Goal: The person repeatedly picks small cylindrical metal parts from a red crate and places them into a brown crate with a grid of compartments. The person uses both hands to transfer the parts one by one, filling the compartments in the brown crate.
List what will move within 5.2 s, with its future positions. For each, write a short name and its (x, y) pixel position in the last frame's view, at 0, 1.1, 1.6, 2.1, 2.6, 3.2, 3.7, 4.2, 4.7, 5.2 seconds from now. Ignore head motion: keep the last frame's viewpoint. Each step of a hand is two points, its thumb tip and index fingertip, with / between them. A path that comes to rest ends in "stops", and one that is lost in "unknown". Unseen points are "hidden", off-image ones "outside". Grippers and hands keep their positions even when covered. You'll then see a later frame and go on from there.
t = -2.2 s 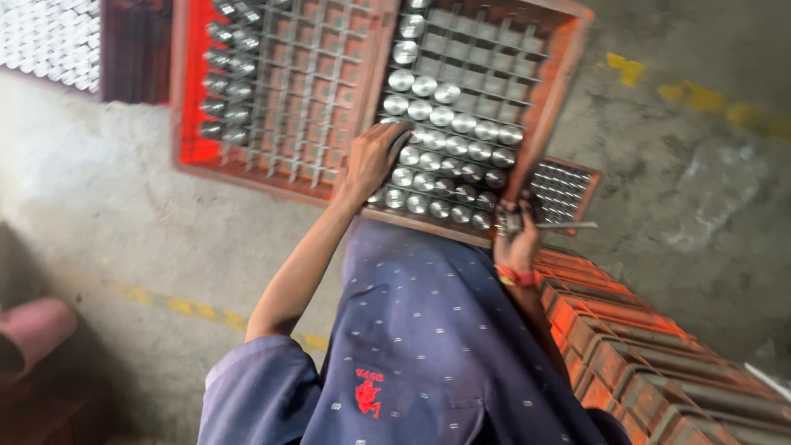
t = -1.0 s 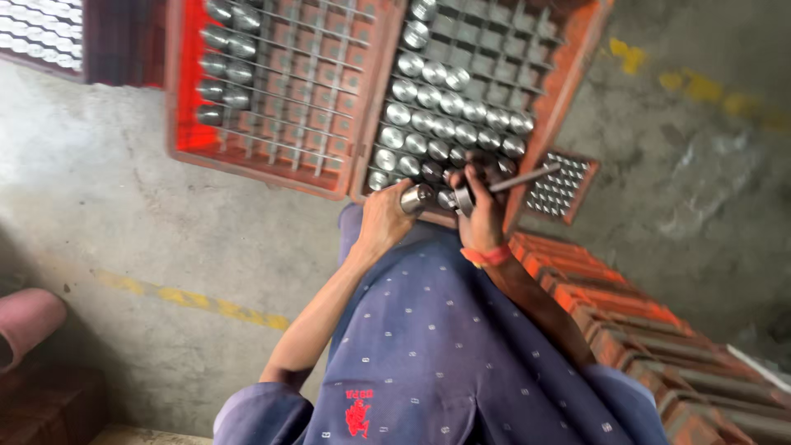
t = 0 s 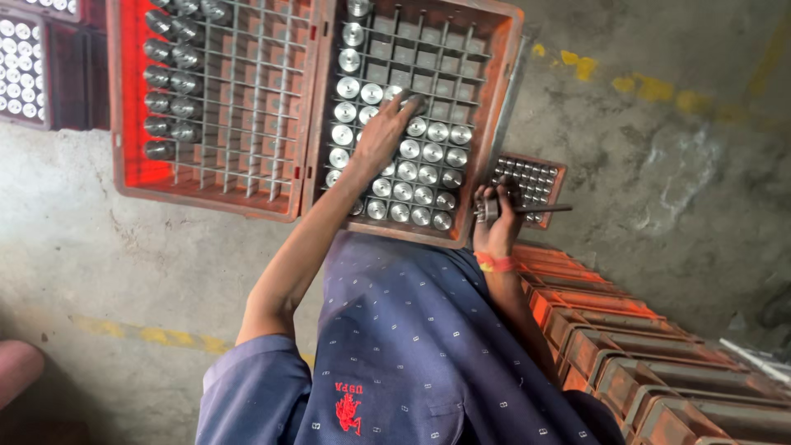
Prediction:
metal gauge with long rod handle: (504, 209) (466, 222) (458, 217) (477, 219) (504, 223) (497, 225) (459, 208) (432, 206) (460, 212) (511, 213)
shiny metal cylinder: (158, 150) (132, 171) (413, 235) (433, 226) (440, 116) (442, 106) stops
shiny metal cylinder: (184, 131) (184, 131) (184, 131) (184, 131) (184, 131) (184, 131) (172, 141) (369, 215) (427, 226) (458, 116)
left hand: (399, 122)/(419, 92) (181, 176)/(147, 156) (417, 249)/(413, 231) (440, 245)/(433, 217) (436, 127)/(446, 95) (237, 144)/(225, 123) (190, 149)/(157, 130) (381, 219)/(371, 207) (428, 240)/(423, 215) (452, 128)/(461, 101)
right hand: (505, 189)/(506, 180) (455, 203)/(454, 194) (442, 197)/(442, 187) (471, 199)/(469, 196) (504, 202)/(503, 191) (492, 203)/(492, 196) (449, 189)/(448, 181) (418, 188)/(416, 179) (447, 193)/(445, 188) (511, 192)/(512, 182)

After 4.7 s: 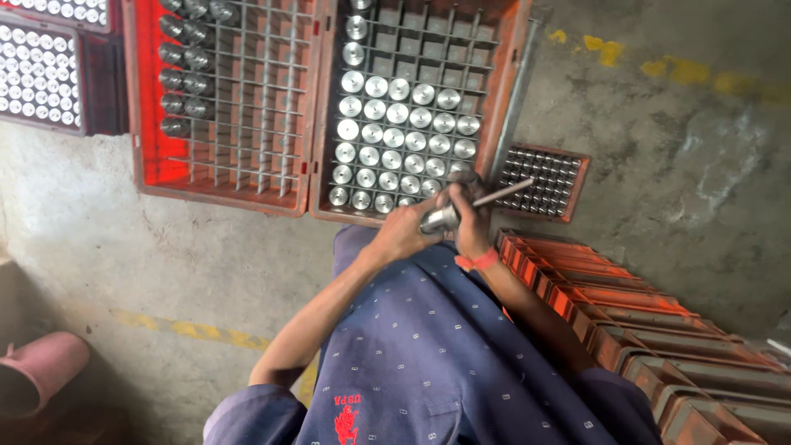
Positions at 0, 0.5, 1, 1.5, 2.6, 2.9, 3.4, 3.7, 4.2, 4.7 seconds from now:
metal gauge with long rod handle: (472, 205) (527, 206) (520, 216) (478, 202) (467, 185) (537, 181) (505, 208) (490, 203) (458, 199) (440, 202)
shiny metal cylinder: (438, 220) (467, 106) (473, 99) stops
shiny metal cylinder: (174, 126) (174, 126) (172, 123) (154, 139) (418, 200) (378, 87) (381, 60) stops
shiny metal cylinder: (198, 109) (198, 109) (198, 109) (198, 109) (198, 109) (198, 109) (198, 109) (198, 109) (202, 148) (407, 216)
left hand: (440, 235)/(435, 209) (463, 120)/(471, 91) (220, 129)/(199, 105) (189, 144)/(153, 131) (428, 218)/(420, 192) (388, 108)/(372, 68) (308, 102)/(299, 85) (231, 108)/(201, 87) (253, 152)/(233, 138) (408, 229)/(408, 210)
right hand: (459, 187)/(457, 181) (526, 184)/(528, 173) (513, 195)/(514, 187) (467, 182)/(467, 174) (458, 167)/(458, 161) (534, 157)/(538, 147) (500, 185)/(498, 179) (481, 182)/(481, 173) (448, 180)/(448, 172) (423, 181)/(420, 173)

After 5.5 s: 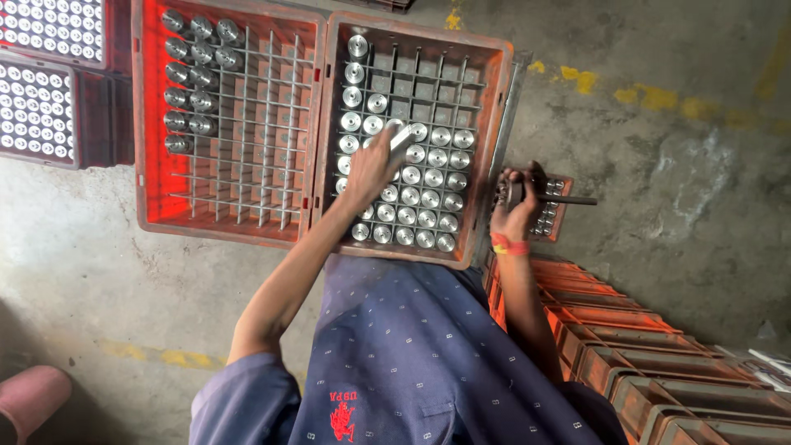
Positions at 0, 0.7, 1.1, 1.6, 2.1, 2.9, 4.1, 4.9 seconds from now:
metal gauge with long rod handle: (530, 197) (498, 235) (468, 229) (433, 219) (446, 232) (495, 225) (435, 234) (513, 218)
shiny metal cylinder: (400, 138) (399, 106) stops
shiny metal cylinder: (177, 145) (170, 142) (171, 145) (361, 219) (416, 246) (423, 109) stops
shiny metal cylinder: (201, 125) (201, 125) (201, 125) (201, 125) (201, 125) (201, 125) (372, 238) (419, 184)
left hand: (414, 158)/(397, 127) (223, 145)/(198, 126) (199, 145)/(168, 133) (377, 222)/(370, 211) (424, 263)/(418, 244) (374, 141)/(375, 128) (386, 245)/(382, 228) (435, 196)/(426, 163)
right hand: (522, 171)/(524, 163) (490, 214)/(491, 207) (459, 210)/(459, 202) (420, 203)/(418, 195) (429, 216)/(426, 210) (512, 205)/(505, 198) (433, 211)/(410, 228) (517, 197)/(492, 200)

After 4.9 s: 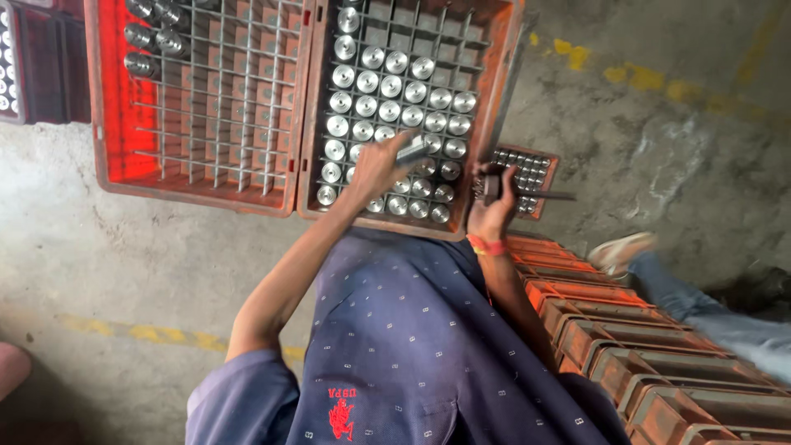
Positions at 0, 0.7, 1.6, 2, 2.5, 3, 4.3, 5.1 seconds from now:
metal gauge with long rod handle: (507, 190) (514, 212) (433, 194) (419, 206) (471, 224) (544, 223) (464, 193) (416, 228)
shiny metal cylinder: (412, 151) (445, 69) stops
shiny metal cylinder: (140, 64) (140, 64) (257, 168) (379, 227) (434, 231) (469, 74) stops
shiny metal cylinder: (172, 43) (172, 43) (172, 43) (172, 43) (172, 43) (172, 43) (200, 144) (389, 244)
left hand: (428, 166)/(419, 129) (288, 78)/(256, 44) (287, 165)/(272, 157) (388, 240)/(383, 217) (433, 245)/(426, 224) (460, 86)/(480, 65) (255, 144)/(239, 135) (397, 255)/(393, 232)
right hand: (512, 169)/(486, 172) (522, 187)/(499, 188) (429, 171)/(410, 185) (409, 181)/(388, 206) (471, 202)/(444, 217) (563, 202)/(542, 198) (461, 171)/(445, 179) (404, 206)/(389, 230)

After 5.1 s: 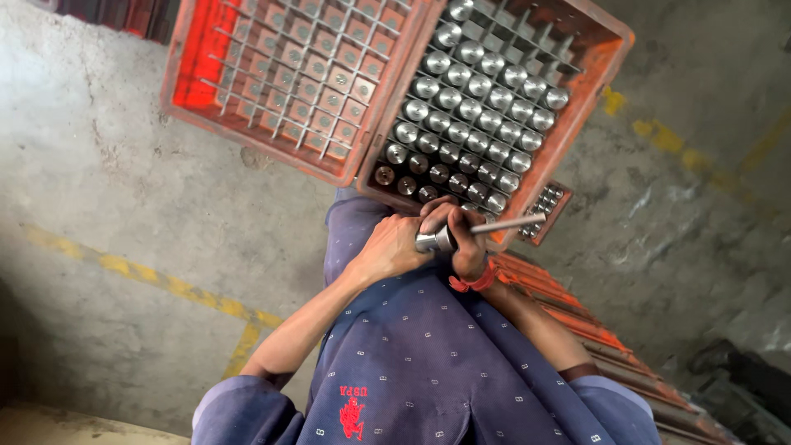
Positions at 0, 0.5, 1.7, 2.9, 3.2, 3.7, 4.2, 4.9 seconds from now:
metal gauge with long rod handle: (465, 232) (561, 224) (506, 235) (549, 199) (540, 213) (509, 213) (487, 215) (473, 190)
shiny metal cylinder: (429, 241) (475, 44) (481, 20) stops
shiny metal cylinder: outside outside outside (456, 118) outside stops
shiny metal cylinder: outside outside outside outside outside outside outside (423, 195)
left hand: (430, 252)/(429, 229) (469, 71)/(472, 29) outside (467, 141)/(461, 99) (484, 13)/outside (340, 20)/outside outside (423, 206)/(417, 191)
right hand: (460, 208)/(435, 228) (571, 204)/(556, 200) (516, 212)/(495, 214) (556, 175)/(535, 172) (554, 187)/(532, 185) (514, 187)/(496, 188) (493, 191)/(470, 194) (477, 165)/(445, 179)

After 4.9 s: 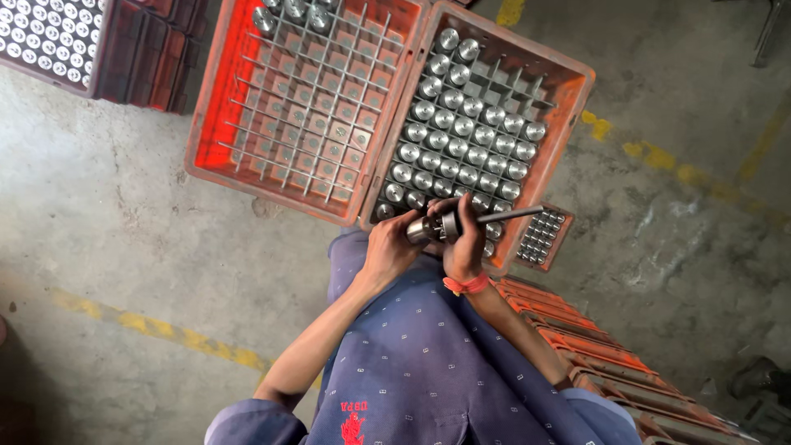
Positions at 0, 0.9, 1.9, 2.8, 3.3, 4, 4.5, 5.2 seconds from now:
metal gauge with long rod handle: (470, 221) (544, 240) (497, 252) (467, 239) (493, 249) (543, 242) (534, 258) (505, 276)
shiny metal cylinder: (423, 230) (467, 93) (479, 85) stops
shiny metal cylinder: (263, 20) (263, 20) (266, 21) (426, 248) (452, 256) (485, 65) stops
shiny metal cylinder: (319, 20) (319, 20) (319, 20) (319, 20) (319, 20) (319, 20) (319, 20) (299, 70)
left hand: (424, 241)/(417, 227) (473, 110)/(470, 72) (280, 34)/outside (426, 258)/(426, 237) (451, 272)/(449, 256) (479, 84)/(485, 47) (344, 43)/outside (333, 86)/(308, 58)
right hand: (471, 198)/(442, 214) (559, 219)/(534, 217) (505, 233)/(487, 231) (467, 215)/(442, 231) (486, 227)/(460, 244) (559, 222)/(537, 217) (547, 238)/(523, 236) (515, 256)/(495, 253)

